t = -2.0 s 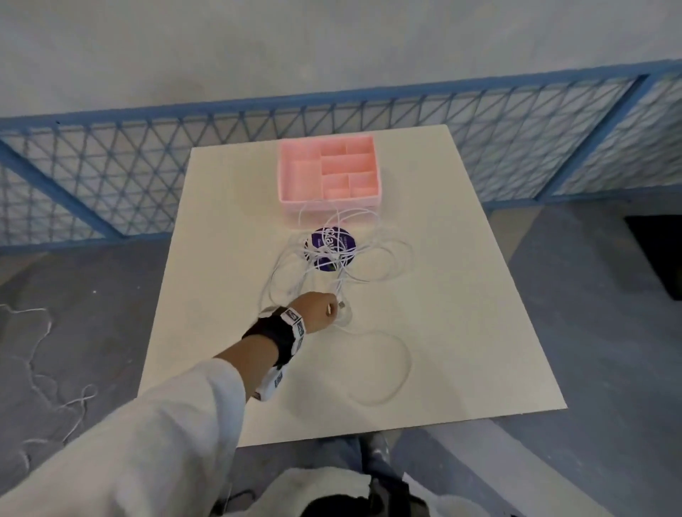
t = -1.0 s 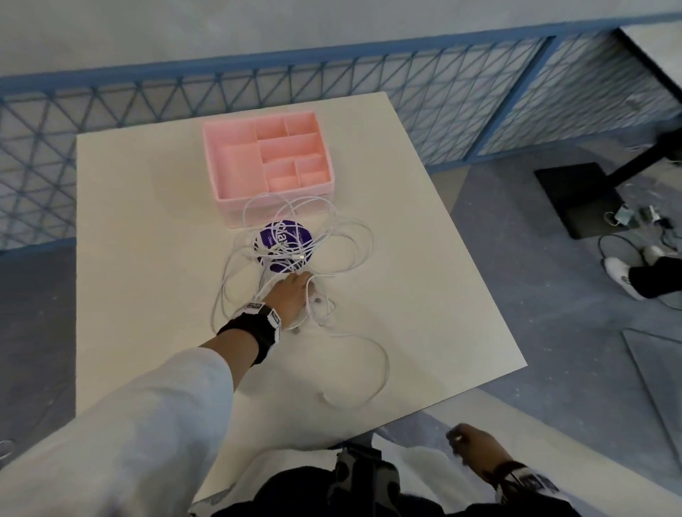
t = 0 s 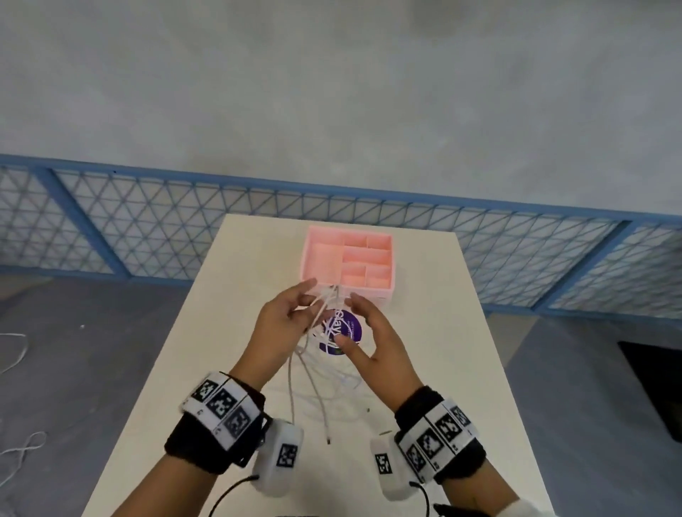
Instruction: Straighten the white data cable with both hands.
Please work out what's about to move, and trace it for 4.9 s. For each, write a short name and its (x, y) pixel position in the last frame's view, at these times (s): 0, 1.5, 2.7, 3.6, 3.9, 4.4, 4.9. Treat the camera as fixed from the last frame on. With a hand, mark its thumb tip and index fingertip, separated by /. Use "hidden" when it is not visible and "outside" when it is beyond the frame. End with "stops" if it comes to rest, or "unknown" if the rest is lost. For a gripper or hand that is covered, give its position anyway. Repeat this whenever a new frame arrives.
white data cable: (317, 330) (358, 383) (351, 376) (361, 302) (360, 354) (386, 365) (382, 269)
left hand: (317, 305)/(320, 279) (370, 286)/(389, 284) (348, 290)/(371, 294) (143, 295)/(145, 287) (259, 272)/(268, 273) (382, 338)/(383, 317) (247, 251)/(231, 255)
right hand: (336, 333)/(348, 295) (359, 308)/(396, 258) (363, 317)/(366, 273) (455, 281)/(453, 283) (397, 340)/(404, 343) (384, 349)/(389, 323) (534, 280)/(526, 273)

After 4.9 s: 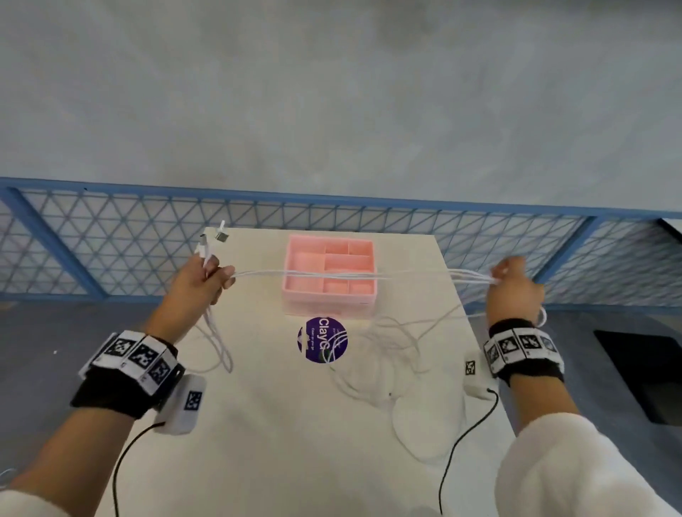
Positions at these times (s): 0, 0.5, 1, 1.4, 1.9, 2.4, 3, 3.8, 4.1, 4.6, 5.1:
white data cable: (362, 276) (366, 365) (376, 355) (382, 347) (364, 340) (359, 353) (370, 374) (322, 362) (376, 394) (330, 382) (309, 367)
left hand: (226, 265)/(210, 271) (353, 329)/(344, 305) (348, 334)/(352, 330) (306, 318)/(301, 314) (207, 299)/(198, 300) (286, 287)/(294, 296) (380, 339)/(376, 326) (263, 299)/(250, 298) (404, 349)/(390, 334) (308, 285)/(300, 287) (257, 295)/(259, 299)
right hand: (508, 279)/(500, 272) (390, 372)/(393, 365) (404, 349)/(414, 353) (456, 348)/(467, 346) (457, 306)/(462, 313) (379, 321)/(379, 325) (373, 333)/(381, 335) (419, 332)/(415, 329) (393, 339)/(394, 314) (469, 337)/(471, 348) (515, 327)/(510, 338)

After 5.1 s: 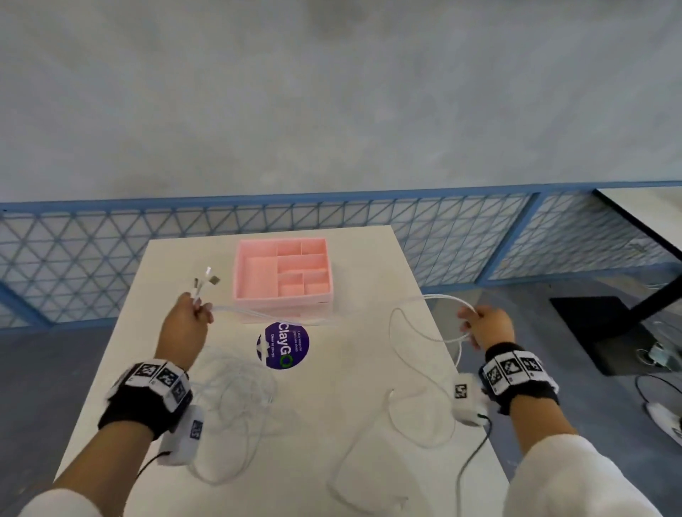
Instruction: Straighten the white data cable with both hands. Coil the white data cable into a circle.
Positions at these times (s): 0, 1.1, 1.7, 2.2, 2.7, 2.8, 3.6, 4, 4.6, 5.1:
white data cable: (261, 378) (309, 398) (234, 368) (174, 419) (173, 345) (166, 339) (137, 392) (137, 390) (84, 365) (45, 388)
left hand: (199, 309)/(201, 313) (232, 293)/(250, 305) (171, 346)/(195, 354) (139, 353)/(147, 372) (72, 410)/(74, 427) (45, 396)/(51, 414) (126, 339)/(162, 349) (144, 336)/(145, 352) (9, 323)/(21, 332) outside
right hand: (463, 310)/(460, 321) (297, 378)/(286, 401) (259, 354)/(261, 358) (124, 373)/(140, 370) (218, 314)/(231, 315) (239, 306)/(250, 307) (135, 395)/(136, 413) (137, 408)/(131, 430) (221, 394)/(233, 400) (307, 319)/(297, 312)

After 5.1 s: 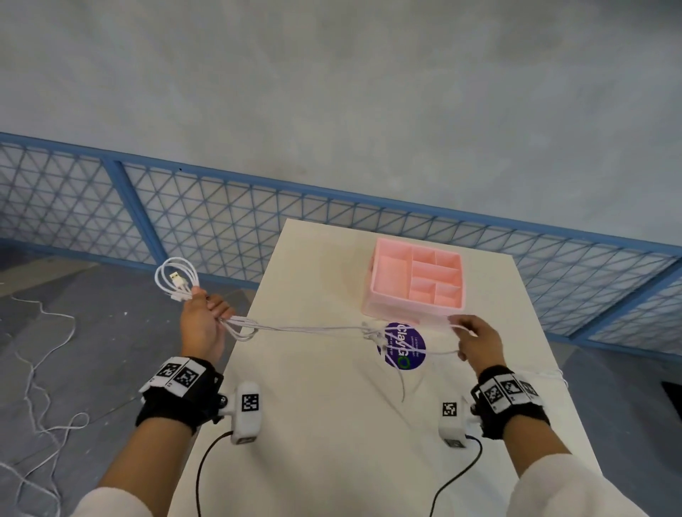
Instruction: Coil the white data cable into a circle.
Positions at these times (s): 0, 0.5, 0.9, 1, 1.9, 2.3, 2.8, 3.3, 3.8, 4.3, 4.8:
white data cable: (250, 326) (287, 265) (213, 257) (209, 266) (296, 269) (250, 263) (306, 312) (324, 317) (274, 303) (317, 316) (315, 302)
left hand: (196, 288)/(207, 295) (258, 232)/(274, 241) (191, 229)/(207, 222) (187, 245)/(198, 240) (291, 248)/(303, 264) (235, 232)/(249, 241) (311, 287)/(317, 297) (354, 301)/(351, 306) (293, 288)/(291, 303) (319, 281)/(339, 298) (313, 276)/(325, 294)
right hand: (458, 330)/(452, 321) (357, 377)/(383, 310) (414, 342)/(416, 356) (431, 341)/(431, 356) (323, 308)/(315, 308) (332, 372)/(319, 385) (320, 312)/(322, 311) (338, 303)/(354, 297) (393, 294)/(400, 308) (325, 316)/(314, 296) (334, 314)/(333, 309)

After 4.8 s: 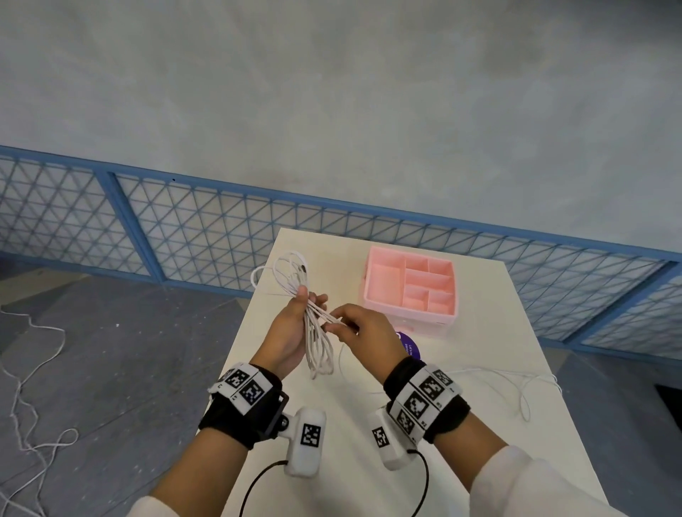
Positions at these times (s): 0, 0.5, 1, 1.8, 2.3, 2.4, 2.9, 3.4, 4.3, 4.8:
white data cable: (307, 311) (256, 285) (321, 315) (300, 317) (305, 330) (299, 326) (321, 335) (320, 328) (301, 327) (321, 328)
left hand: (305, 285)/(317, 303) (249, 255)/(262, 270) (326, 291)/(337, 302) (315, 289)/(319, 309) (324, 334)/(308, 344) (316, 323)/(305, 338) (320, 297)/(352, 322) (331, 301)/(331, 323) (319, 303)/(317, 331) (349, 315)/(341, 324)
right hand: (326, 323)/(325, 318) (366, 339)/(362, 344) (324, 336)/(326, 323) (372, 328)/(376, 332) (388, 293)/(391, 303) (385, 291)/(387, 301) (338, 336)/(318, 299) (352, 341)/(353, 323) (377, 329)/(374, 328) (347, 332)/(336, 337)

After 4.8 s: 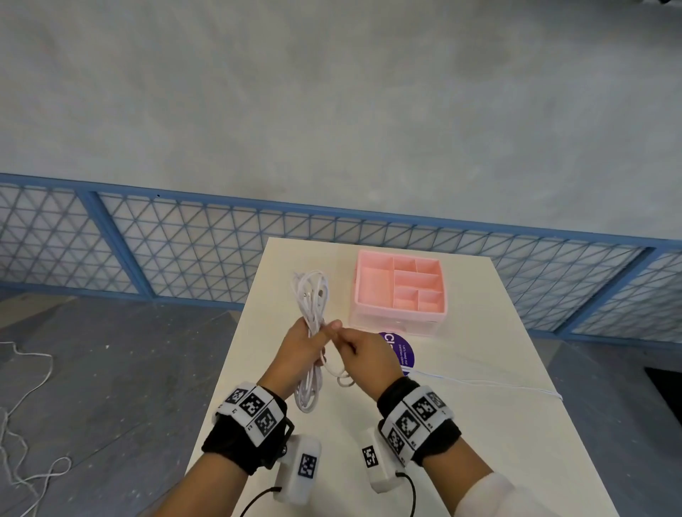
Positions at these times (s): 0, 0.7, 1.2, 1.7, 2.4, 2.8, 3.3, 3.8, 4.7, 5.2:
white data cable: (312, 334) (258, 309) (303, 311) (301, 324) (308, 324) (318, 326) (276, 297) (277, 299) (274, 328) (303, 323)
left hand: (339, 319)/(331, 329) (256, 281)/(268, 301) (321, 289)/(317, 306) (320, 312)/(320, 306) (329, 303)/(328, 317) (328, 298)/(331, 330) (284, 277)/(293, 291) (286, 277)/(289, 295) (308, 318)/(311, 316) (311, 293)/(329, 303)
right hand: (338, 335)/(328, 342) (383, 371)/(385, 380) (330, 327)/(332, 336) (328, 312)/(348, 326) (366, 282)/(355, 279) (330, 320)/(323, 325) (363, 346)/(364, 363) (329, 363)/(317, 363) (359, 300)/(373, 321) (306, 310)/(296, 282)

